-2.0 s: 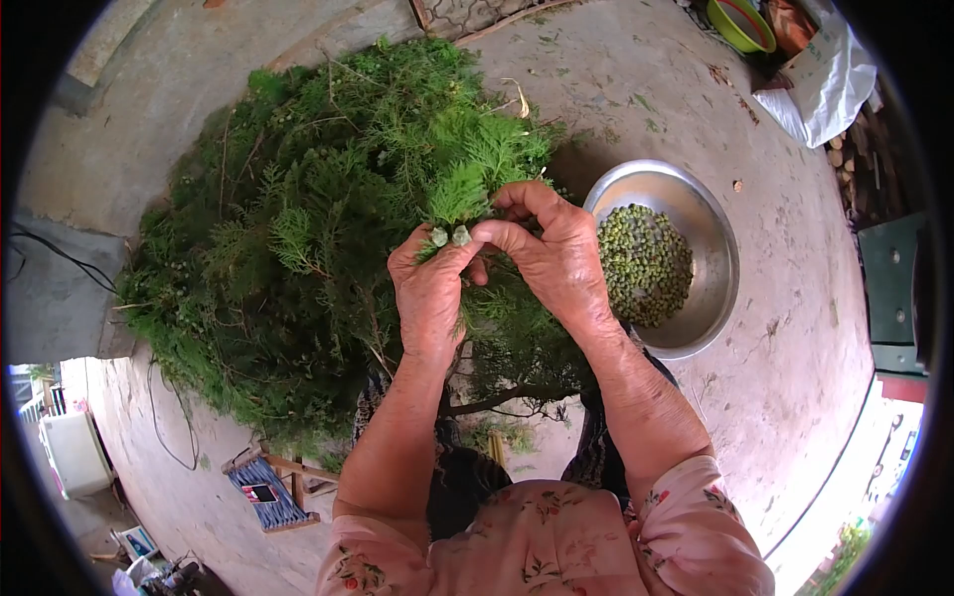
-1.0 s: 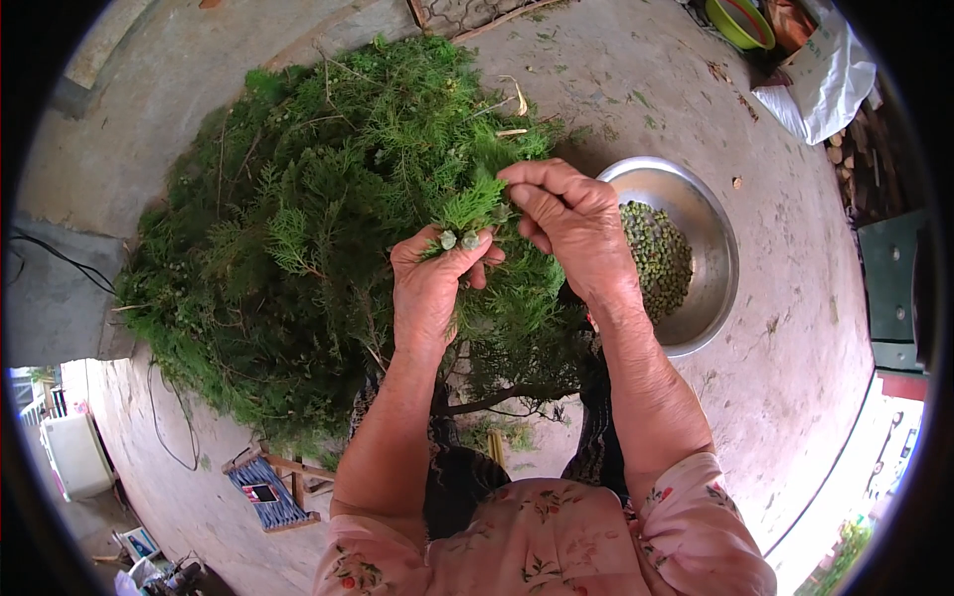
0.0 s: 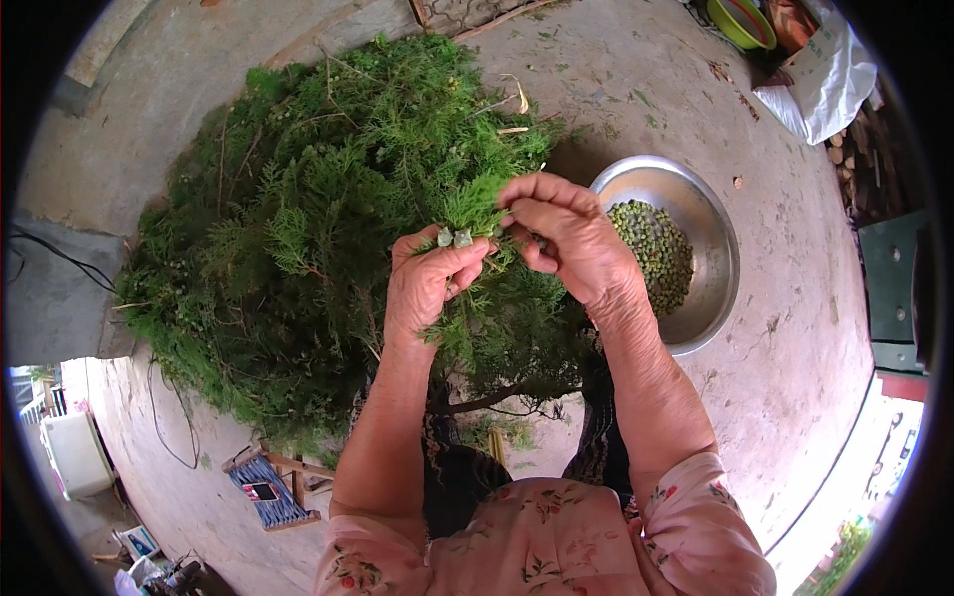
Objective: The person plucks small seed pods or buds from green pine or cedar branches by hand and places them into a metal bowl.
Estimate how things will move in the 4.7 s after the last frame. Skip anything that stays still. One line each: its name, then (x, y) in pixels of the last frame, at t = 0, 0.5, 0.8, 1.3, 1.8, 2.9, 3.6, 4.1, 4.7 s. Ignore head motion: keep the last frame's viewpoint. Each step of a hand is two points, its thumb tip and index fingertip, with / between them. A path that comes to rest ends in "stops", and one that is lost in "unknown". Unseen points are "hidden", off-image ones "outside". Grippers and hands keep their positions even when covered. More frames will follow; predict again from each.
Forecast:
forked green cedar branch: (495, 292) (496, 302) (494, 307) (488, 307) (495, 304) (499, 309) (499, 263) (479, 257) (451, 263)
handful of pale green seed pods: (455, 238) (460, 239) (456, 248) (455, 236) (502, 221) (503, 239) (566, 221) (663, 228) hidden
left hand: (481, 238)/(488, 248) (482, 247)/(488, 249) (478, 258)/(488, 255) (463, 233)/(464, 248) (479, 227)/(476, 239) (485, 233)/(490, 236) (459, 213)/(425, 217) (410, 202)/(424, 208) (366, 203)/(396, 196)
right hand: (519, 201)/(506, 196) (497, 242)/(495, 240) (490, 259)/(505, 264) (476, 236)/(477, 228) (489, 239)/(486, 217) (488, 244)/(490, 228) (576, 193)/(553, 188) (681, 204)/(669, 204) (591, 226)/(578, 226)

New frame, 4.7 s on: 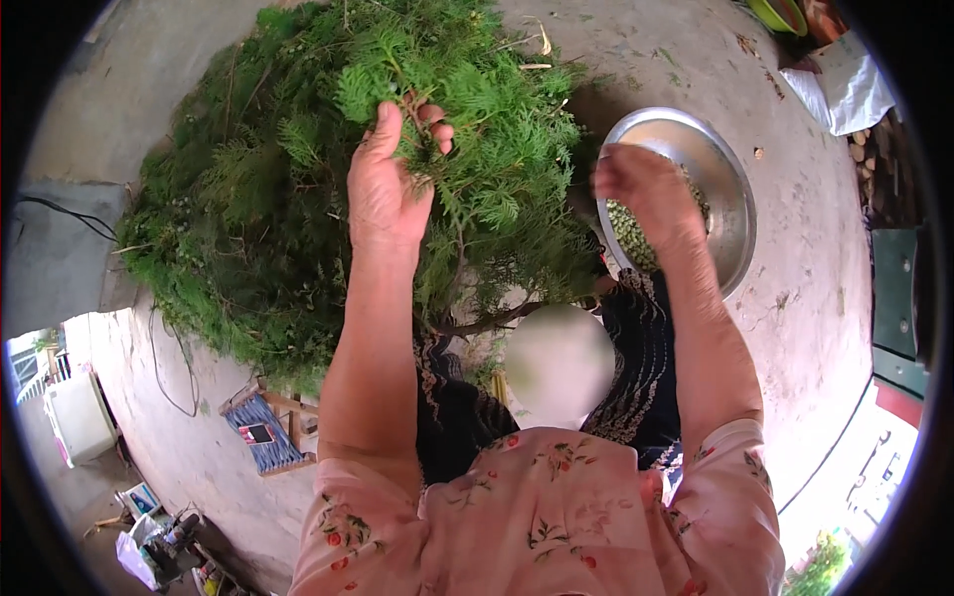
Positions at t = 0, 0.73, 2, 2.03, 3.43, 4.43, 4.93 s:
forked green cedar branch: (474, 171) (457, 181) (441, 155) (440, 155) (449, 161) (478, 155) (480, 160)
left hand: (388, 103)/(420, 100) (312, 163)/(325, 162) (390, 171)/(402, 145) (393, 173)/(403, 147) (422, 172)/(415, 157) (476, 181)/(473, 174) (493, 194)/(488, 184)
right hand: (620, 157)/(606, 156) (513, 194)/(508, 208) (468, 165)/(466, 165) (470, 158)/(468, 159) (531, 140)/(523, 125) (607, 77)/(593, 63) (528, 123)/(527, 115)

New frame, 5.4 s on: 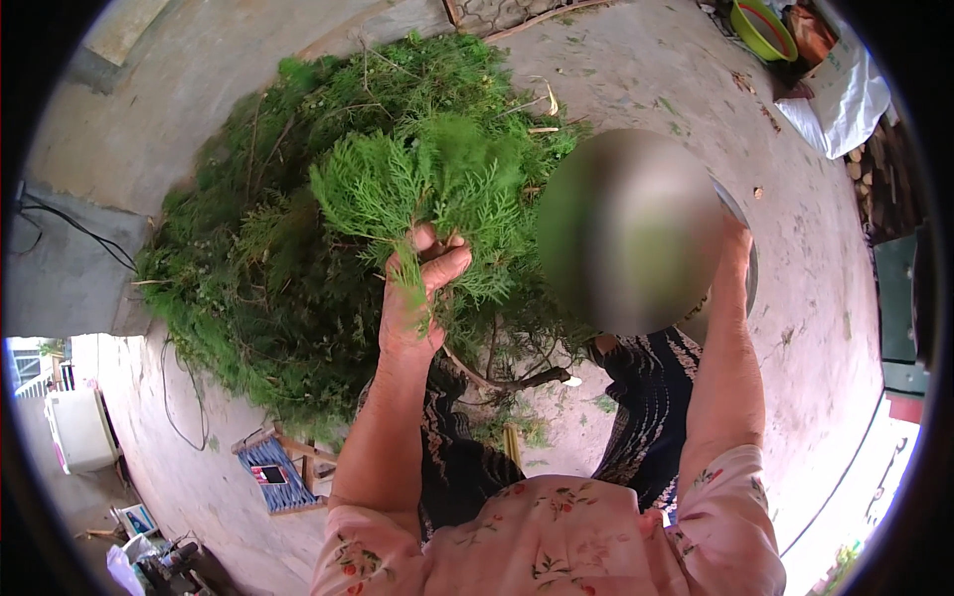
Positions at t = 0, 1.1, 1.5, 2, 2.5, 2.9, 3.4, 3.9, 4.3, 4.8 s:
forked green cedar branch: (470, 231) (477, 242) (495, 258) (512, 285) (527, 326) (532, 382) (539, 370) (570, 375) (570, 400) (550, 378)
left hand: (462, 256)/(441, 238) (575, 278)/(591, 229) (354, 243)/(358, 249) (358, 243)/(367, 241) (327, 299)/(337, 292) (298, 357)/(313, 355) (392, 398)/(400, 364) (538, 389)/(532, 347) (565, 391)/(565, 370) (552, 389)/(554, 373)
right hand: (710, 215)/(706, 215) (541, 278)/(519, 262) (560, 274)/(540, 280) (570, 357)/(564, 348) (575, 432)/(581, 406) (603, 447)/(592, 440) (610, 387)/(614, 341) (651, 361)/(691, 332) (621, 417)/(640, 391) (622, 385)/(597, 393)

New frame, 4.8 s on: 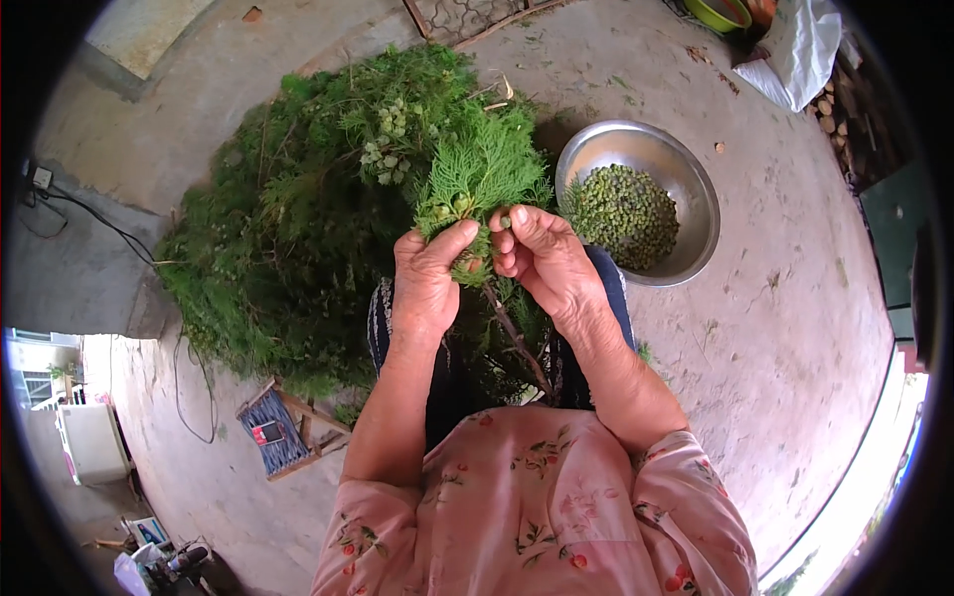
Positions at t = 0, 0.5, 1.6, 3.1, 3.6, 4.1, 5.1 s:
forked green cedar branch: (465, 216) (478, 202) (495, 207) (498, 218) (490, 220) stops
small bunch of green seed pods: (505, 222) hidden hidden (599, 194) (574, 229) (546, 265) (587, 236)
left hand: (468, 225)/(469, 214) (507, 221)/(501, 204) (520, 231)/(520, 220) (491, 224)/(492, 219) (460, 220)/(466, 210) (435, 217)/(453, 223) (475, 220)/(490, 223)
right hand: (520, 210)/(504, 224) (512, 221)/(508, 194) (521, 229)/(517, 207) (608, 178)/(606, 173) (524, 252)/(512, 260) (557, 227)/(543, 231) (593, 201)/(587, 195)

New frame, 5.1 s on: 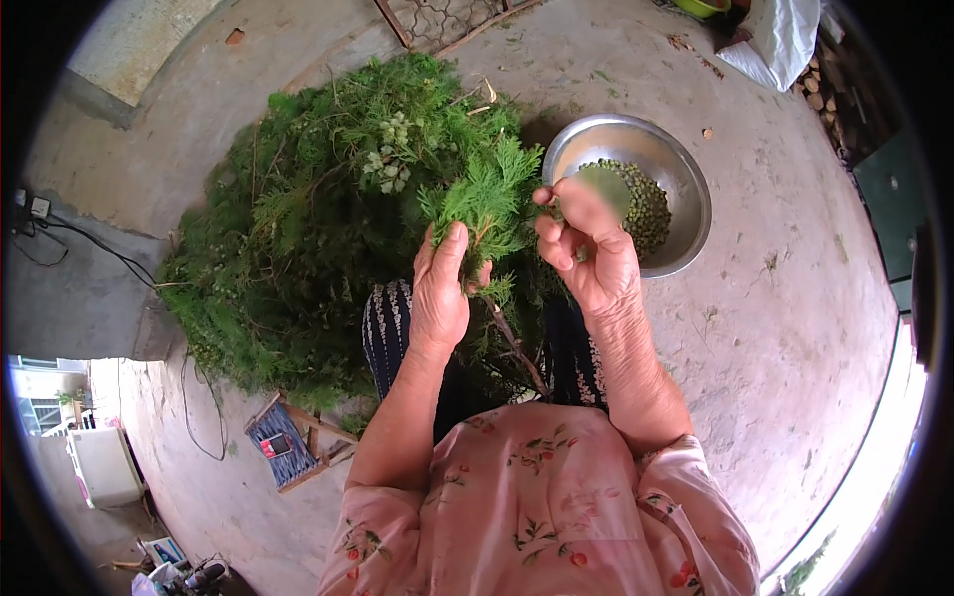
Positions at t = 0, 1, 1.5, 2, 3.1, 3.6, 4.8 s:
forked green cedar branch: (470, 221) (483, 231) (479, 214) (525, 221) (486, 230) (435, 226) (434, 251)
left hand: (454, 224)/(471, 226) (468, 239)/(486, 235) (496, 240)/(500, 213) (629, 302)/(621, 256) (439, 253)/(443, 253) (440, 261)/(429, 245) (460, 276)/(450, 265)
right hand: (570, 196)/(563, 191) (591, 184)/(578, 192) (652, 188)/(646, 182) (478, 265)/(489, 258) (504, 271)/(511, 262) (478, 305)/(483, 288) (479, 273)/(472, 263)

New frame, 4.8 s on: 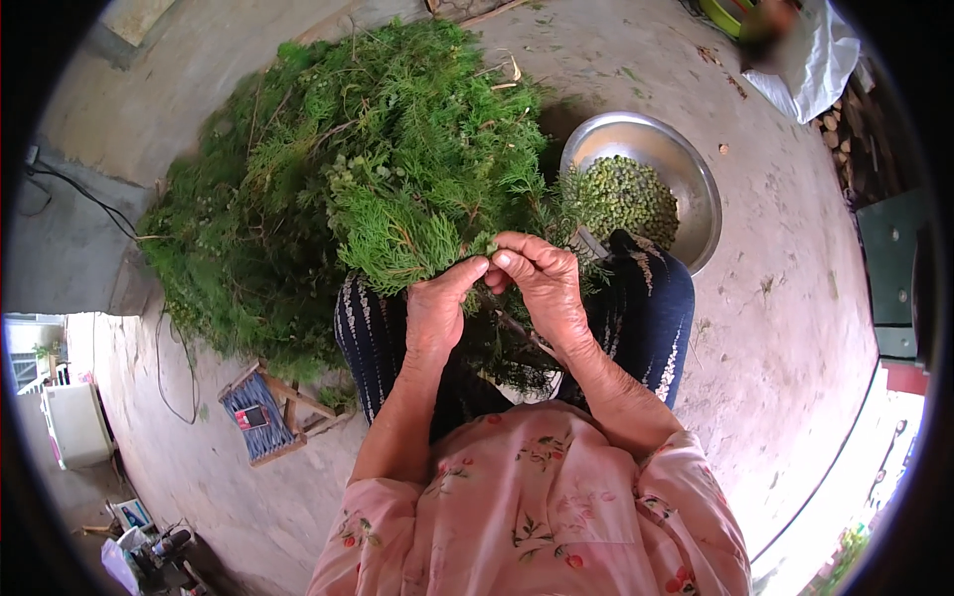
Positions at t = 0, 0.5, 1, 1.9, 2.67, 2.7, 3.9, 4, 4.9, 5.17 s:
forked green cedar branch: (455, 231) (497, 224) (498, 228) (550, 120) (543, 161) (541, 161) (504, 184) (508, 183) (555, 124) (564, 130)
left hand: (481, 262)/(471, 249) (517, 282)/(511, 259) (513, 275)/(502, 248) (550, 278)/(548, 254) (458, 279)/(425, 261) (473, 283)/(441, 259) (467, 285)/(465, 263) (462, 287)/(455, 268) (455, 158)/(452, 149) (484, 152)/(480, 149)
right hand: (502, 261)/(494, 249) (543, 239)/(525, 256) (538, 306)/(539, 270) (625, 151)/(615, 169) (647, 117)/(638, 128) (647, 115)/(639, 125) (628, 123)/(612, 132) (627, 126)/(609, 133) (662, 110)/(648, 118) (702, 95)/(687, 102)

